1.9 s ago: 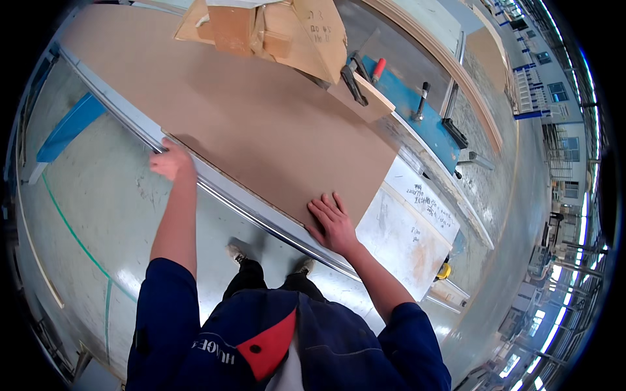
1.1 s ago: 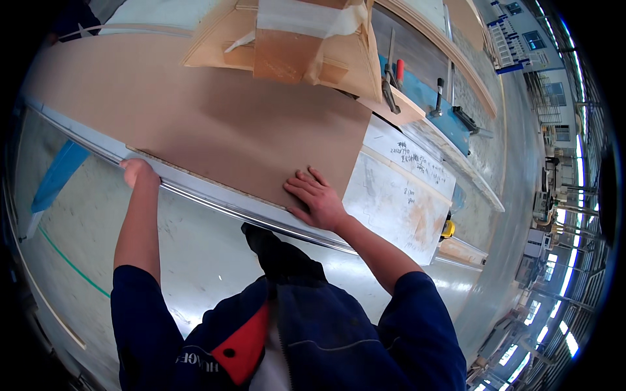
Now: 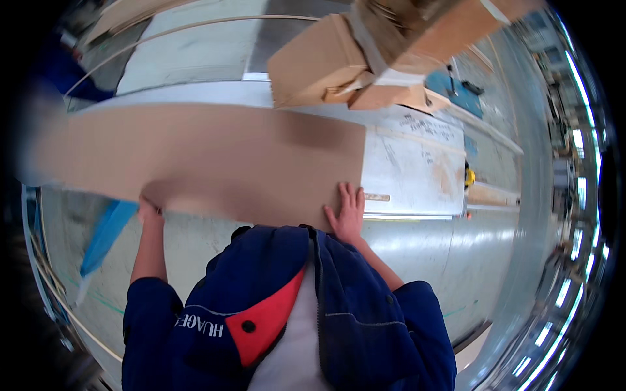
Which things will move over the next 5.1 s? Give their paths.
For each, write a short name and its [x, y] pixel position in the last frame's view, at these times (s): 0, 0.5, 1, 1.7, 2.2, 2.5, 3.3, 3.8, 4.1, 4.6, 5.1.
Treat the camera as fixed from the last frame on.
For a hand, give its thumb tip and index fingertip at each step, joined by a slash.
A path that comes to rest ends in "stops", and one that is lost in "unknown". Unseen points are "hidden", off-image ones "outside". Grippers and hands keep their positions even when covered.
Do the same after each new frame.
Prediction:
long brown fiberboard panel: [191, 158] [219, 153] [223, 165] [235, 148] [255, 146] [285, 155] [362, 141] [388, 152] [382, 142] [391, 142] [425, 152]
silver sliding saw table: [201, 93] [225, 94] [223, 92] [307, 98] [321, 98] [329, 98] [374, 96] [400, 104] [409, 106] [424, 115] [449, 126]
left hand: [140, 193]/[151, 195] [151, 182]/[161, 186] [162, 203]/[159, 197] [177, 197]/[170, 191] [188, 181]/[199, 185] [224, 186]/[236, 190] [367, 181]/[363, 185] [443, 197]/[440, 203] [482, 199]/[478, 198] [548, 263]/[547, 263] [422, 240]/[414, 234]
right hand: [327, 208]/[342, 185] [429, 207]/[414, 211] [437, 212]/[414, 214] [434, 206]/[414, 206] [448, 201]/[430, 203] [456, 199]/[446, 197] [463, 183]/[465, 179] [457, 180]/[461, 167] [455, 182]/[461, 169] stops

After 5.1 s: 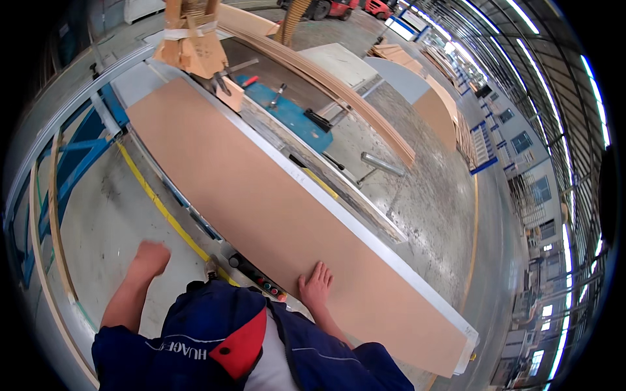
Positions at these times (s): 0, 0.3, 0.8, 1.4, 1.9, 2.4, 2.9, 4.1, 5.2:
long brown fiberboard panel: [269, 210] [271, 215] [282, 224] [289, 224] [286, 195] [277, 186] [271, 183] [264, 172] [281, 192]
silver sliding saw table: [308, 186] [314, 190] [330, 202] [226, 270] stops
left hand: [175, 264]/[174, 252] [193, 302]/[192, 302] [206, 219]/[209, 203] [214, 175]/[207, 154] [203, 146]/[197, 126] [202, 138]/[197, 119] [200, 123]/[193, 110] [221, 111]/[216, 96] [179, 150]/[167, 140]
right hand: [302, 277]/[322, 263] [296, 274]/[316, 259] [279, 279]/[305, 260] [303, 317]/[315, 290] [284, 285]/[291, 260] [278, 274]/[287, 252] [295, 247]/[310, 221] [237, 233]/[248, 211] [298, 283]/[306, 261]

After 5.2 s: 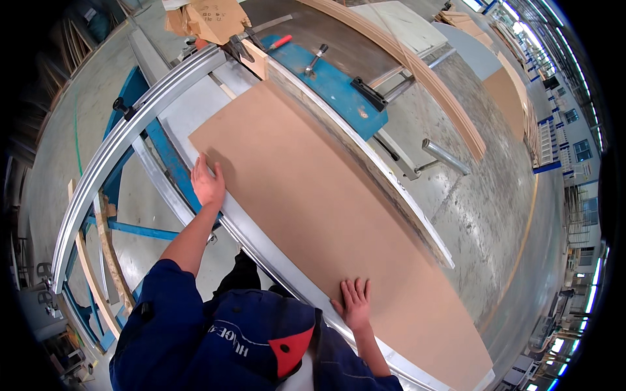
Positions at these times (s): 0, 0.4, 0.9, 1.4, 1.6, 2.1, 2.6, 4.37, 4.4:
long brown fiberboard panel: [328, 215] [327, 210] [324, 206] [314, 197] [309, 189] [298, 171] [292, 171] [304, 180] [304, 180]
silver sliding saw table: [274, 259] [274, 259] [274, 259] [269, 260] [267, 256] [274, 247] [271, 247] [245, 252] [245, 253]
left hand: [216, 164]/[202, 153] [216, 167]/[204, 156] [214, 165]/[204, 154] [207, 158]/[198, 148] [205, 156]/[197, 146] [202, 147]/[196, 139] [226, 156]/[214, 141] [309, 211]/[298, 193] [312, 210]/[301, 192]
right hand: [333, 301]/[344, 284] [324, 296]/[332, 280] [342, 311]/[356, 292] [340, 305]/[353, 285] [339, 298]/[351, 277] [338, 280]/[348, 258] [320, 252]/[329, 228] [324, 240]/[330, 217] [320, 238]/[326, 216]

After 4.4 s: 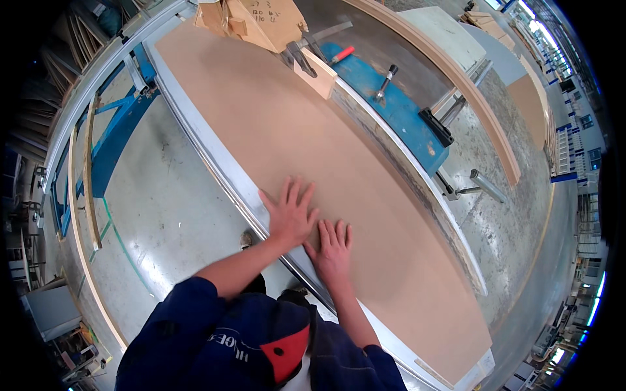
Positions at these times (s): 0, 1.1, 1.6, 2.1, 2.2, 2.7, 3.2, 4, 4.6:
long brown fiberboard panel: [318, 171] [298, 155] [291, 154] [276, 141] [274, 144] [265, 138] [232, 114] [200, 86] [184, 64]
silver sliding saw table: [240, 184] [227, 173] [219, 174] [226, 178] [233, 187] [207, 167] [185, 142] [180, 136] [163, 113]
left hand: [311, 211]/[309, 186] [282, 180]/[277, 157] [266, 171]/[270, 152] [224, 125]/[225, 109] [241, 143]/[238, 123] [264, 174]/[266, 153] [221, 132]/[222, 115] [162, 98]/[156, 119] [149, 80]/[145, 100]
right hand: [306, 243]/[322, 223] [314, 250]/[325, 230] [345, 282]/[355, 266] [325, 262]/[335, 243] [314, 253]/[324, 235] [309, 254]/[314, 239] [294, 237]/[297, 219] [228, 172]/[232, 155] [201, 141]/[204, 125]

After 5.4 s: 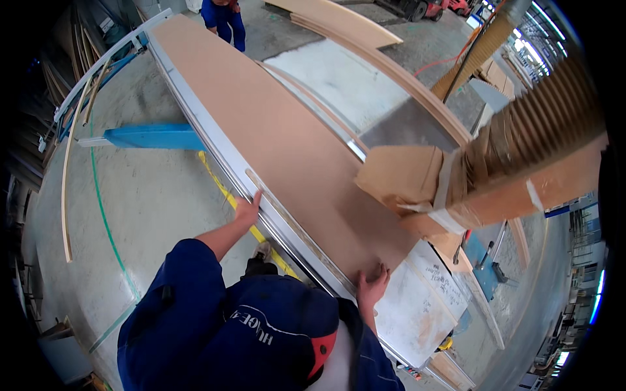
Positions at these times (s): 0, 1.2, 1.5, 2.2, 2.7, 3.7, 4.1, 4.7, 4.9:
long brown fiberboard panel: [279, 142] [272, 134] [273, 132] [281, 139] [291, 138] [359, 203] [383, 232] [412, 257] [417, 274]
silver sliding saw table: [235, 171] [317, 102] [336, 105] [367, 153] [396, 175] [445, 242] [441, 243] [451, 252] [454, 268]
left hand: [261, 192]/[242, 199] [214, 114]/[217, 122] [215, 101]/[223, 111] [222, 101]/[233, 111] [233, 106]/[240, 116] [324, 207]/[317, 207] [360, 251]/[351, 248] [330, 310]/[330, 311] [375, 293]/[369, 298]
right hand: [364, 273]/[384, 265] [369, 289]/[376, 307] [397, 299]/[375, 303] [397, 300]/[376, 303] [408, 302]/[388, 308] [433, 334]/[420, 337] [443, 343]/[434, 343] [437, 321]/[449, 316] [416, 325]/[432, 314]

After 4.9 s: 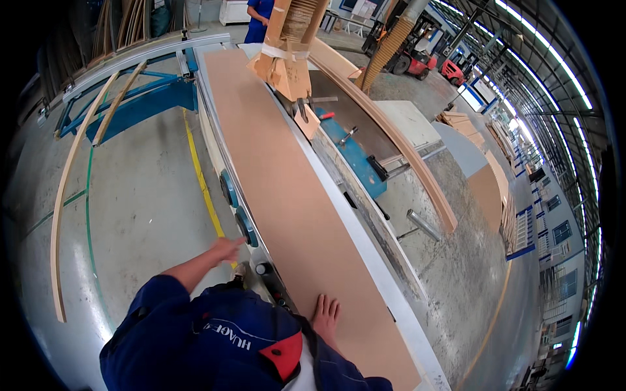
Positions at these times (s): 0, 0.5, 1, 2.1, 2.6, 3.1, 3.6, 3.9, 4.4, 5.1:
long brown fiberboard panel: [289, 210] [303, 231] [308, 271] [371, 327] [373, 296] [346, 299] [334, 285] [336, 286] [357, 284] [351, 265]
silver sliding saw table: [335, 205] [352, 221] [357, 243] [357, 243] [357, 243] [357, 243] [387, 273] [388, 273] [403, 282] [294, 295]
left hand: [241, 241]/[236, 252] [316, 285]/[311, 270] [333, 316]/[332, 288] [384, 349]/[382, 342] [444, 339]/[436, 330] [323, 289]/[323, 276] [214, 238]/[200, 232] [220, 244]/[207, 239] [274, 239]/[265, 218] [279, 189]/[263, 172]
right hand: [300, 316]/[324, 296] [325, 356]/[323, 338] [348, 390]/[342, 378] outside [454, 377]/[466, 373] [389, 379]/[403, 373] [389, 384]/[404, 385] [395, 385]/[408, 385] [352, 378]/[368, 361] [345, 352]/[355, 336]

